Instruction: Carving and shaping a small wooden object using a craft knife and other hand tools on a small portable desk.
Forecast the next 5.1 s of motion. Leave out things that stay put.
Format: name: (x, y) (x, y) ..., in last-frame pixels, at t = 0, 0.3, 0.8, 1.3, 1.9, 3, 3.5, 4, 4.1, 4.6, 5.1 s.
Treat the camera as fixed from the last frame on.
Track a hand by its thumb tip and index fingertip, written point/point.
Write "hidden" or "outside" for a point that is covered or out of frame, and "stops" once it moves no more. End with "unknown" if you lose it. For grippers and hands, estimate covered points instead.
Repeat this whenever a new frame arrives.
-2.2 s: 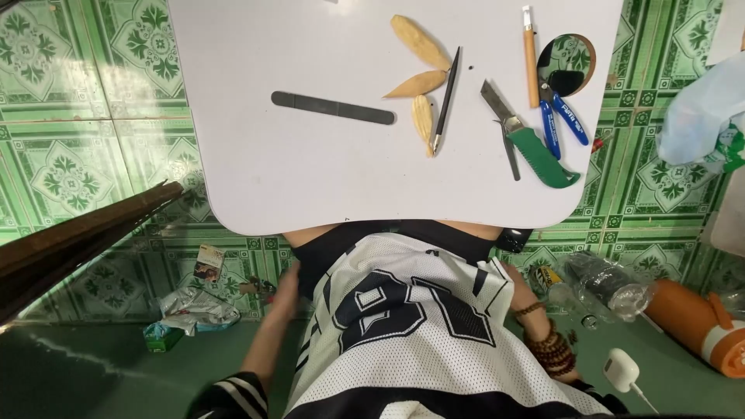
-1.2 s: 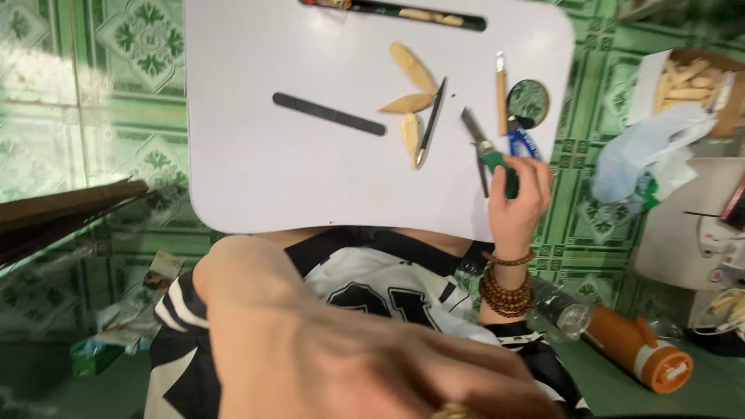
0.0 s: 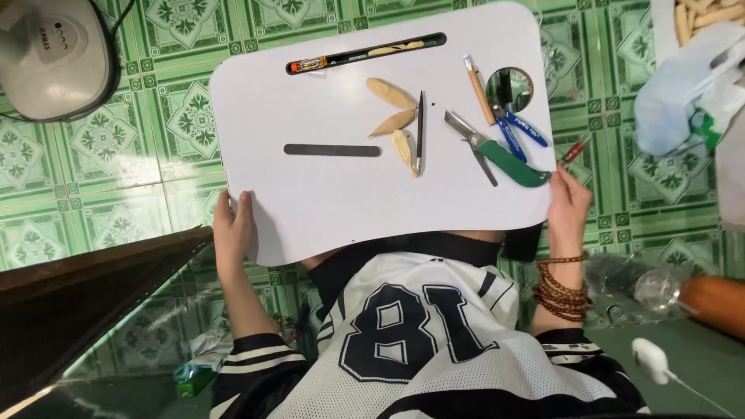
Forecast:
left hand: (241, 192)/(236, 191) (240, 201)/(235, 199) (430, 287)/(425, 280) (400, 345)/(408, 328) (303, 224)/(311, 212) (327, 190)/(334, 189) (347, 174)/(356, 174) (348, 173)/(355, 174) (348, 173)/(354, 174) (351, 177)/(347, 155) (376, 187)/(370, 163)
right hand: (551, 171)/(547, 160) (551, 182)/(549, 168) (434, 240)/(416, 224) (393, 279)/(384, 264) (435, 133)/(433, 114) (449, 54)/(465, 45) (434, 44)/(435, 39) (439, 47)/(445, 27) (439, 50)/(440, 31) (413, 81)/(419, 73) (396, 186)/(400, 162)

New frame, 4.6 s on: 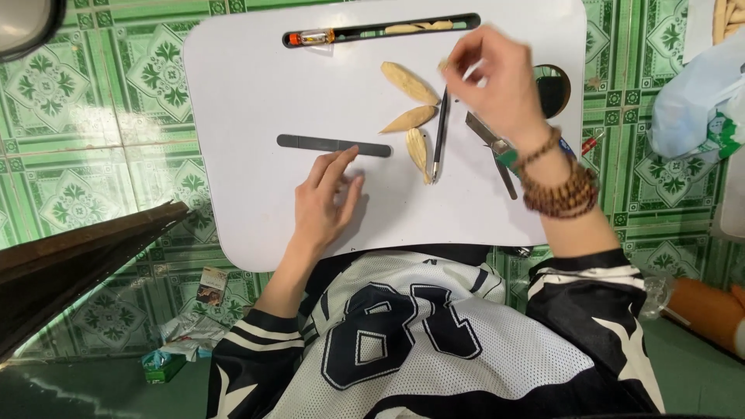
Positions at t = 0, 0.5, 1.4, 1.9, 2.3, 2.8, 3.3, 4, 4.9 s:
green-handled knife: (503, 150) (503, 150) (503, 150) (503, 150) (503, 150) (512, 160) (555, 156) (506, 167) (439, 56)
smooth pointed wooden piece: (411, 119) (411, 119) (411, 119) (411, 119) (411, 119) (411, 119) (411, 119) (420, 117) (333, 41)
grooved wooden piece: (417, 151) (417, 151) (417, 151) (417, 151) (417, 151) (417, 145) (414, 147) (404, 162) (404, 162)
left hand: (359, 177)/(356, 152) (389, 193)/(384, 165) (389, 230)/(395, 203) (410, 241)/(419, 227) (412, 207)/(425, 192) (433, 174)/(427, 149) (403, 163)/(406, 138) (409, 121)/(402, 118) (355, 67)/(386, 12)
right hand: (441, 70)/(452, 62) (415, 198)/(420, 169) (381, 285)/(351, 271) (392, 276)/(379, 257) (406, 240)/(408, 228) (505, 170)/(521, 149) (545, 167)/(558, 148) (497, 178)/(505, 159) (448, 90)/(450, 43)

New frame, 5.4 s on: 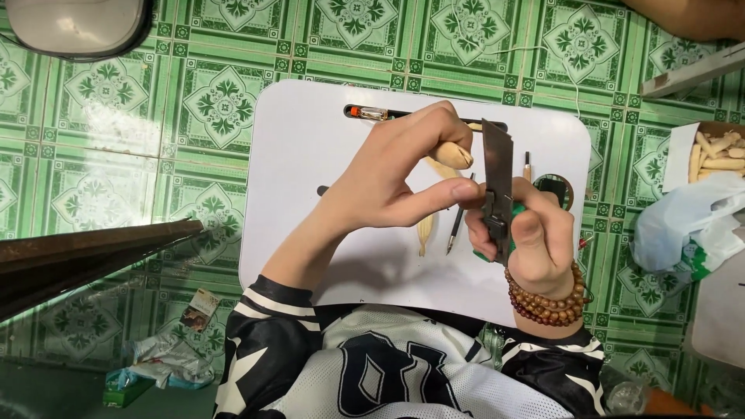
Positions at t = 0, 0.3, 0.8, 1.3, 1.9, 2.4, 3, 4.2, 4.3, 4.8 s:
green-handled knife: (498, 204) (512, 198) (531, 184) (408, 187) (418, 194) stops
smooth pointed wooden piece: (451, 154) (443, 157) (398, 190) (356, 191) (366, 207) (353, 197) stops
dark gray nail file: (324, 191) (324, 191) (324, 191) (324, 191) (373, 218) (371, 205) stops
left hand: (474, 183)/(461, 157) (478, 175)/(464, 157) (440, 190)/(429, 188) (360, 200)/(349, 193) (384, 208)/(374, 199) (422, 308)/(427, 288) (420, 296)/(425, 277) (427, 295)/(427, 278) (422, 299)/(423, 284) (426, 293)/(421, 272)
right hand: (520, 216)/(476, 200) (542, 197)/(469, 199) (556, 149)/(526, 189) (403, 192)/(406, 180) (398, 241)/(394, 227) (401, 347)/(404, 324) (416, 315)/(414, 304) (407, 311)/(410, 311) (404, 308)/(413, 309) (404, 297)/(410, 298)

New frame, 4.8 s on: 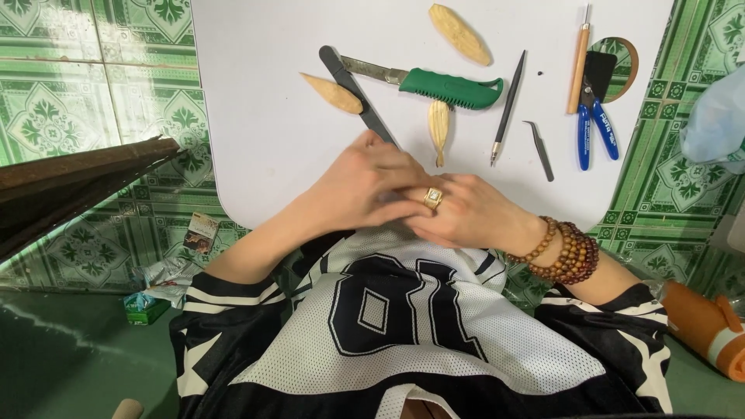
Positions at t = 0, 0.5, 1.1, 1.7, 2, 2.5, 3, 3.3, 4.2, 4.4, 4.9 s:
green-handled knife: (424, 83) (413, 84) (459, 77) (556, 89) (545, 89) (546, 85) (544, 78) (550, 73) (608, 60) (597, 68) (603, 54)
smooth pointed wooden piece: (334, 94) (335, 99) (352, 100) (483, 57) (474, 48) (475, 57) (482, 60) (489, 47) outside (534, 4) outside
left hand: (434, 215)/(429, 189) (341, 103)/(352, 101) (371, 116)/(353, 93) (556, 149)/(477, 57) (561, 141)/(477, 56) (565, 130)/(474, 58) (570, 128)/(472, 60) (565, 116)/(476, 54) (551, 29)/(541, 5) (516, 23)/(507, 33) (531, 25)/(526, 34)
right hand: (409, 217)/(416, 217) (422, 101)/(425, 67) (466, 89)/(449, 79) (596, 123)/(528, 71) (576, 119)/(520, 79) (576, 119)/(520, 72) (571, 106)/(520, 72) (564, 112)/(520, 51) (603, 90)/outside (584, 110)/(588, 10) (582, 110)/(595, 6)

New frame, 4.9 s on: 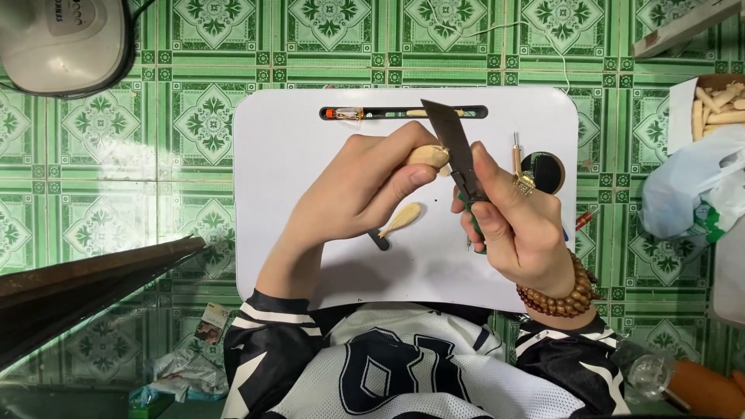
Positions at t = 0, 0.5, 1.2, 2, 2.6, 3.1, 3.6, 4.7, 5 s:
green-handled knife: (466, 180) (469, 176) (481, 183) (475, 202) (466, 197) (468, 192) (458, 190) (473, 200) (533, 196)
smooth pointed wooden piece: (427, 157) (432, 152) (436, 170) (434, 183) (421, 182) (426, 178) (416, 171) (419, 183) (392, 170)
left hand: (431, 167)/(436, 168) (434, 163)/(439, 169) (434, 182)/(437, 172) (428, 192)/(438, 182) (417, 195)/(421, 184) (423, 190)/(426, 179) (414, 187)/(410, 177) (419, 199)/(436, 177) (375, 177)/(387, 166)
right hand: (483, 207)/(472, 153) (488, 200)/(475, 147) (480, 200)/(481, 165) (498, 211)/(436, 191) (489, 190)/(443, 218) (494, 185)/(445, 224) (480, 179)/(435, 220) (500, 210)/(462, 206) (565, 194)/(516, 193)

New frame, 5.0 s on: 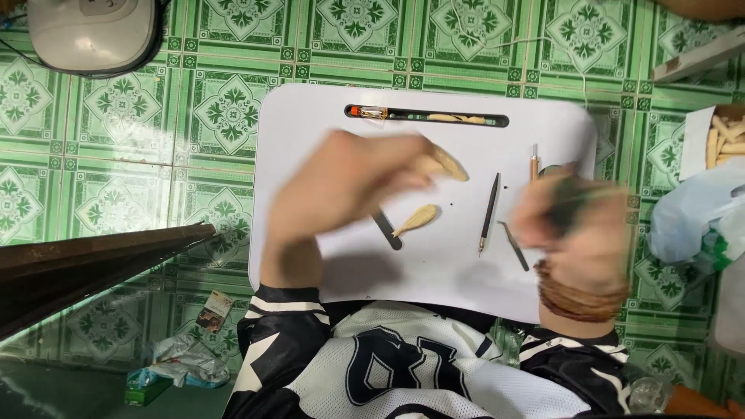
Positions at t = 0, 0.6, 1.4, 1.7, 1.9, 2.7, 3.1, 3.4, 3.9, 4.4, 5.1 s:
green-handled knife: (561, 204) (463, 244) (451, 289) (452, 285) (460, 283) (466, 283) (469, 285) (473, 286) (477, 290) (476, 291) (483, 284)
smooth pointed wooden piece: (426, 166) (379, 218) (392, 248) (393, 249) (392, 250) (396, 253) (397, 255) stops
left hand: (411, 171)/(420, 163) (379, 230)/(401, 228) (416, 263)/(407, 256) (417, 271)/(401, 253) (407, 266)/(399, 251) (409, 277)/(406, 248) (411, 280)/(399, 251) (415, 281)/(397, 252) (417, 281)/(390, 256) (417, 286)/(390, 259) (424, 282)/(391, 251)
right hand: (596, 203)/(542, 200) (475, 251)/(456, 247) (451, 292)/(448, 289) (456, 299)/(448, 268) (457, 298)/(454, 260) (460, 300)/(461, 262) (461, 300)/(462, 264) (465, 301)/(465, 265) (469, 298)/(471, 269) (469, 304)/(469, 272) (472, 295)/(472, 264)

